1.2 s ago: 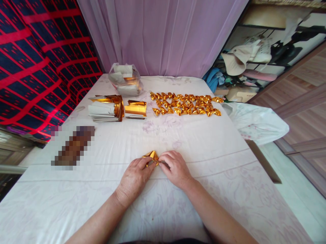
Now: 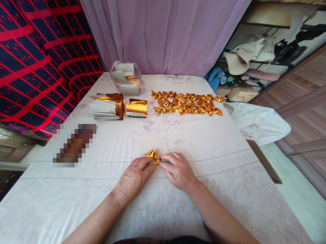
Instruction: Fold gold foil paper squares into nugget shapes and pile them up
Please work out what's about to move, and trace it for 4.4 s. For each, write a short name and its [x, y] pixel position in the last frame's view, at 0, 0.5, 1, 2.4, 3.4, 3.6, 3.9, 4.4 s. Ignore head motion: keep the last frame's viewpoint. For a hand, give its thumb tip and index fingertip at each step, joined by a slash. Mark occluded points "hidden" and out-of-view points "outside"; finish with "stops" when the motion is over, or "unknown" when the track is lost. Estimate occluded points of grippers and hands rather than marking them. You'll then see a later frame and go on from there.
left hand: [151, 170]/[157, 165] [152, 170]/[157, 165] [153, 171]/[157, 167] [150, 171]/[153, 170] [142, 163]/[147, 160] stops
right hand: [166, 167]/[157, 165] [166, 168]/[155, 164] [168, 167]/[160, 164] [166, 168]/[158, 167] [162, 168]/[154, 163] [161, 167]/[154, 162] [160, 166]/[154, 163] [159, 165]/[155, 162]

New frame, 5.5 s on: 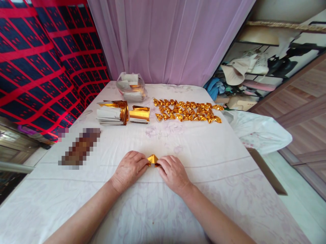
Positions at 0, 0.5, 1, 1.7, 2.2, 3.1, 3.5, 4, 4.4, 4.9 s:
left hand: [148, 164]/[149, 163] [147, 162]/[147, 161] [146, 160]/[145, 162] [146, 159]/[145, 160] [146, 159]/[152, 157] [142, 159]/[142, 157] [142, 160]/[143, 158] [142, 159]/[143, 158] [142, 160]/[150, 158] [143, 162]/[152, 155]
right hand: [159, 166]/[156, 164] [159, 162]/[157, 165] [159, 161]/[158, 164] [160, 160]/[159, 159] [160, 161]/[155, 157] [149, 158]/[153, 157] [151, 156]/[154, 157] [154, 154]/[154, 154] [158, 154]/[155, 155] [161, 162]/[154, 157]

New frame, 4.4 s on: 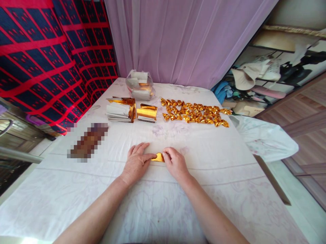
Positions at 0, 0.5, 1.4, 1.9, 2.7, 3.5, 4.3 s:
right hand: [164, 153]/[162, 154] [166, 161]/[160, 156] [161, 168]/[157, 160] [166, 166]/[162, 161] [166, 166]/[162, 162] [167, 166]/[161, 161] [165, 164]/[163, 157]

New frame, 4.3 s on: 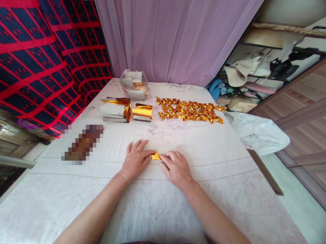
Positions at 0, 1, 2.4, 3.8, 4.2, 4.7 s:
folded gold foil paper: [156, 156] [155, 156] [160, 139] [161, 143] stops
left hand: [149, 156]/[155, 152] [149, 159]/[149, 157] [151, 139]/[154, 139] [154, 142]/[154, 145] [155, 142]/[155, 146] [156, 143]/[156, 146]
right hand: [162, 163]/[159, 156] [163, 159]/[161, 158] [167, 141]/[163, 140] [168, 145]/[167, 149] [169, 145]/[168, 150] [169, 143]/[168, 147]

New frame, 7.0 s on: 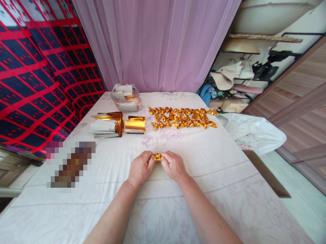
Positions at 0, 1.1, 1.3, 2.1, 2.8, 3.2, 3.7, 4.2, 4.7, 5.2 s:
left hand: [151, 156]/[154, 159] [152, 158]/[154, 157] [152, 157]/[154, 154] [151, 157]/[154, 149] [154, 160]/[157, 150] [155, 160]/[157, 150] [152, 156]/[155, 152] [153, 157]/[155, 155] [153, 157]/[155, 160] [152, 155]/[154, 158]
right hand: [164, 157]/[163, 162] [165, 157]/[163, 162] [164, 158]/[163, 162] [162, 156]/[160, 156] [161, 156]/[159, 159] [162, 155]/[160, 158] [163, 156]/[163, 161] [163, 158]/[163, 163] [163, 157]/[163, 164] [162, 159]/[163, 166]

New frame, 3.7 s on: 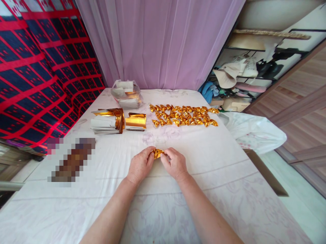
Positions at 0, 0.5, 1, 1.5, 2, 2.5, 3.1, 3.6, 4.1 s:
left hand: [152, 154]/[155, 150] [153, 155]/[155, 153] [154, 154]/[156, 157] [152, 153]/[154, 156] [154, 152]/[154, 152] [150, 155]/[152, 154] [151, 153]/[151, 157] [151, 153]/[151, 156] [151, 152]/[151, 150]

